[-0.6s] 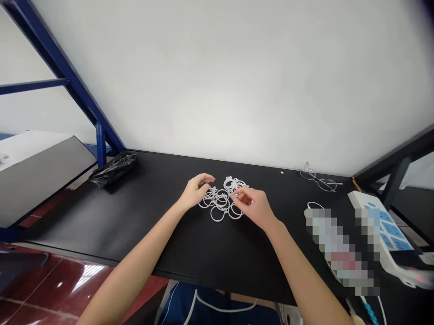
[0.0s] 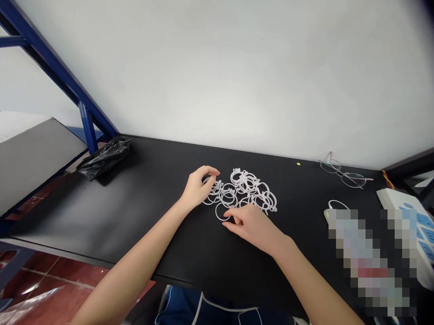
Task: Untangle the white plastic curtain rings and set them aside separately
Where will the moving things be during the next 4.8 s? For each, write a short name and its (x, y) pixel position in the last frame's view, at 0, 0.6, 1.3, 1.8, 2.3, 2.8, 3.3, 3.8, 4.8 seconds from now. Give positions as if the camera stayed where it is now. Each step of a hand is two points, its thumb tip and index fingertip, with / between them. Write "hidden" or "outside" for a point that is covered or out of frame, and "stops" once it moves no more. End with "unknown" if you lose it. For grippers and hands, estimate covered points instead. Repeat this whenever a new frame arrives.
white plastic curtain ring: (222, 211) (231, 193) (250, 186) (249, 184) (256, 180) (251, 179) (262, 177) (261, 180) (242, 198)
white plastic curtain ring: hidden (228, 203) (239, 197) (241, 197) (239, 190) (238, 188) (237, 197) (237, 204) hidden
left hand: (213, 176)/(219, 175) (221, 177)/(224, 179) (247, 210)/(238, 204) (246, 207)/(243, 211) (240, 193)/(240, 199) (238, 192)/(241, 199) (244, 203)/(239, 202) (238, 202)/(236, 200) (242, 212)/(247, 189)
right hand: (224, 224)/(222, 223) (238, 196)/(239, 202) (255, 185)/(259, 195) (252, 187)/(261, 198) (262, 181)/(263, 186) (258, 180)/(261, 181) (269, 176)/(273, 180) (267, 177)/(272, 182) (240, 188)/(246, 199)

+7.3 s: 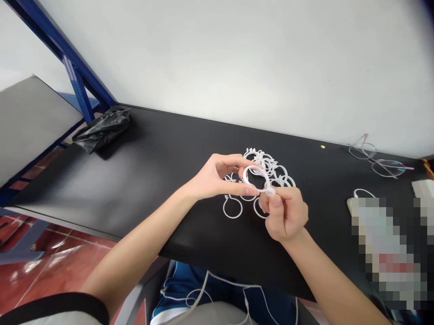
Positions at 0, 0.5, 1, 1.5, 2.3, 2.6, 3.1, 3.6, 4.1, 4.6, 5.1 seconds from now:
white plastic curtain ring: (256, 179) (256, 180) (255, 182) (255, 183) (254, 193) (191, 175) (174, 165) stops
left hand: (256, 197)/(264, 174) (256, 197)/(260, 176) (255, 200)/(259, 178) (256, 199)/(261, 179) (251, 202)/(242, 172) (200, 178)/(188, 168) (179, 169)/(171, 164) (233, 174)/(225, 169) (228, 176)/(227, 169) (225, 173)/(222, 174) (234, 184)/(232, 172)
right hand: (269, 197)/(263, 201) (269, 199)/(262, 205) (269, 201)/(262, 207) (269, 199)/(263, 218) (274, 192)/(269, 199) (270, 191)/(266, 199) (265, 192)/(264, 205) (261, 188)/(262, 202) (260, 188)/(261, 201) (260, 188)/(261, 202) (253, 185)/(253, 176)

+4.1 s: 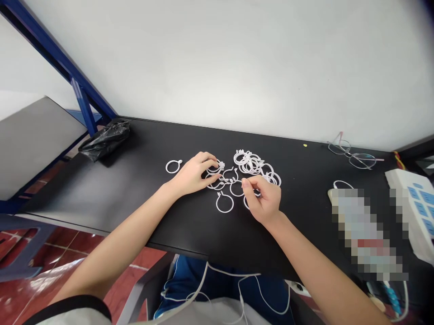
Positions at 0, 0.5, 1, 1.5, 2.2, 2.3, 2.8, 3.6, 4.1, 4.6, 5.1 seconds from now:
white plastic curtain ring: (214, 166) (214, 164) (215, 167) (223, 174) (225, 173) (225, 174) (224, 175) (225, 178) stops
left hand: (220, 175)/(219, 169) (217, 173)/(214, 174) (223, 180)/(221, 171) (222, 185)/(222, 170) (230, 184)/(235, 169) (229, 182)/(234, 170) (230, 182)/(234, 175) (229, 184)/(235, 179) (229, 188)/(236, 179) (230, 188)/(234, 181) (229, 184)/(233, 182)
right hand: (244, 181)/(246, 193) (244, 182)/(246, 194) (239, 180)/(238, 172) (237, 178)/(235, 176) (240, 181)/(238, 180) (240, 181)/(238, 180) (242, 183)/(241, 191) (241, 185)/(242, 194) (241, 186)/(240, 194) (241, 186)/(240, 197) (241, 188)/(240, 199)

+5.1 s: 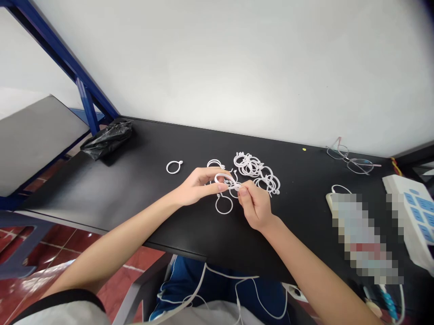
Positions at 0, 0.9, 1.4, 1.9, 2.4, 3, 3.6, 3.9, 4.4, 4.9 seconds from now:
white plastic curtain ring: (224, 181) (223, 181) (223, 181) (225, 179) (226, 180) (230, 194) (227, 184) (217, 170) (199, 164) (189, 167)
left hand: (229, 185)/(233, 183) (230, 187)/(233, 184) (229, 188)/(234, 186) (229, 190)/(234, 181) (229, 189)/(236, 182) (233, 207)/(235, 194) (231, 194)/(230, 176) (224, 177)/(223, 164) (209, 163)/(200, 164) (200, 167)/(187, 169)

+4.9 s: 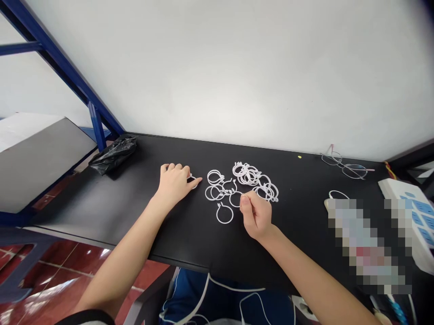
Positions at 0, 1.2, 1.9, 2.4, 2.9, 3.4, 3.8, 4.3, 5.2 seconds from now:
white plastic curtain ring: (190, 179) (185, 178) (182, 176) (181, 173) (177, 168) stops
white plastic curtain ring: (214, 176) (214, 176) (214, 176) (214, 176) (214, 176) (220, 182) (224, 190) (225, 188) (220, 192)
left hand: (201, 178)/(188, 180) (181, 173)/(186, 170) (177, 173)/(185, 171) (181, 172)/(187, 165) (209, 189)/(217, 186) (221, 189)/(219, 190) (225, 198)/(219, 199) (226, 199)/(225, 190) (224, 204)/(224, 186)
right hand: (243, 198)/(242, 211) (246, 195)/(247, 207) (246, 195)/(247, 208) (245, 195)/(246, 208) (245, 196)/(245, 208) (240, 196)/(239, 203) (231, 198)/(227, 188) (236, 194)/(233, 191) (235, 196)/(234, 200)

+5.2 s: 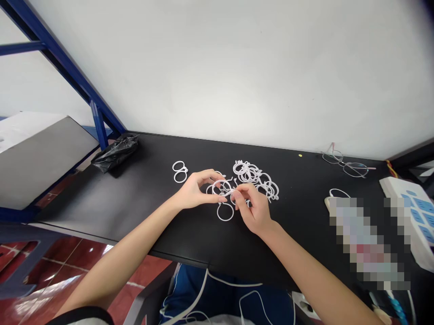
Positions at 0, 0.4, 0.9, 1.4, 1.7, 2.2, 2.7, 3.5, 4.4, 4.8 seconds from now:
white plastic curtain ring: (220, 189) (220, 187) (220, 189) (220, 189) (220, 189) (220, 189) (220, 189) (221, 187) (198, 161) (187, 164)
left hand: (225, 201)/(225, 183) (223, 202)/(225, 184) (223, 205)/(226, 187) (224, 204)/(227, 186) (226, 202)/(228, 186) (226, 202)/(228, 187) (225, 202)/(228, 185) (225, 199)/(229, 183) (204, 167)/(204, 154) (187, 168)/(192, 159)
right hand: (236, 194)/(235, 197) (233, 196)/(234, 202) (234, 198)/(234, 205) (235, 199)/(234, 206) (235, 199)/(233, 205) (236, 199)/(232, 205) (234, 198)/(233, 206) (245, 194)/(244, 202) stops

